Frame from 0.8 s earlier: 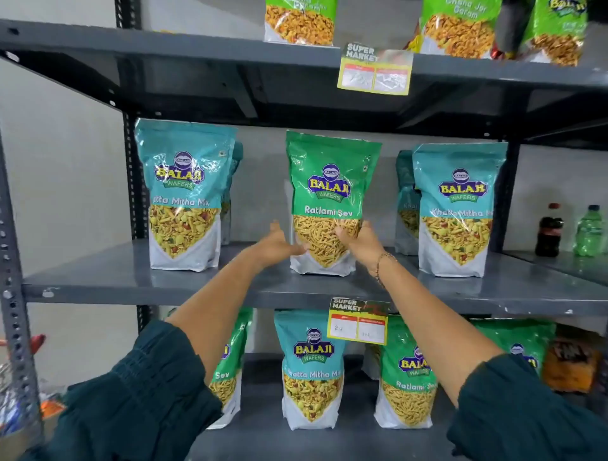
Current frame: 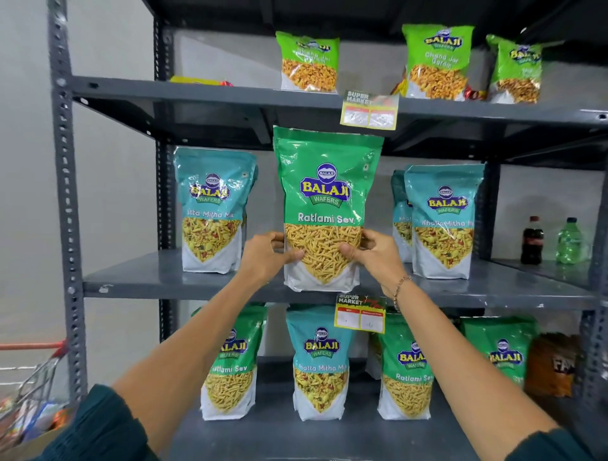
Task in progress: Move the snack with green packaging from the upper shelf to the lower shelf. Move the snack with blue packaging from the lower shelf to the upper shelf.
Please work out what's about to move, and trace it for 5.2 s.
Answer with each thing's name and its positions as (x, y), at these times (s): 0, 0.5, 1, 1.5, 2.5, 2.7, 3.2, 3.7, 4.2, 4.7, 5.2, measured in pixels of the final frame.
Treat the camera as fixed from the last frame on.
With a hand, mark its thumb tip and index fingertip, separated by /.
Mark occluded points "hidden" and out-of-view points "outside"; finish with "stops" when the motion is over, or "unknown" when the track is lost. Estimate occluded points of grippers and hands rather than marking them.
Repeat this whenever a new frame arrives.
green Balaji Ratlami Sev pouch: (325, 209) (306, 289) (266, 381) (260, 374) stops
blue Balaji Khatta Mitha Mix pouch: (320, 361) (320, 361) (320, 361) (320, 361) (320, 361) (322, 350) (329, 359) (355, 381) (371, 400) (360, 247) (343, 211)
left hand: (305, 253)/(286, 238) (278, 355)/(266, 331) (243, 446)/(228, 428) (240, 418)/(229, 403) (327, 409)/(306, 391) (307, 400)/(296, 398) (308, 390)/(303, 380) (337, 427)/(327, 405) outside/(330, 452) (339, 315)/(325, 295) (329, 248)/(322, 239)
right hand: (337, 248)/(343, 235) (320, 350)/(329, 326) (277, 434)/(288, 407) (270, 415)/(280, 396) (336, 397)/(351, 388) (328, 400)/(347, 382) (335, 408)/(351, 400) (365, 435)/(376, 415) outside/(403, 447) (386, 313)/(391, 292) (359, 252)/(367, 241)

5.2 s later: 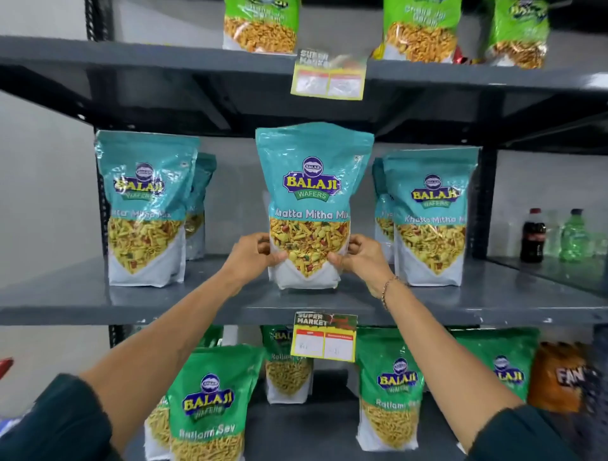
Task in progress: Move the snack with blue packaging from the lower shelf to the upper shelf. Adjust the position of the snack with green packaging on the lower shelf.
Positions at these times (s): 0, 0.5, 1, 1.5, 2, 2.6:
green Balaji Ratlami Sev pouch: (209, 409) (209, 409) (209, 409) (209, 409) (214, 404) (282, 384)
blue Balaji Khatta Mitha Mix pouch: (310, 206) (311, 213) (310, 215) (313, 250) stops
left hand: (287, 254)/(281, 242) (290, 255)/(286, 245) (275, 252)/(268, 245) (234, 363)/(245, 362) outside/(166, 453) (263, 440)/(247, 425)
right hand: (325, 258)/(335, 244) (322, 257)/(332, 244) (336, 253)/(346, 246) (269, 371)/(264, 370) outside/(249, 449) (299, 446)/(305, 422)

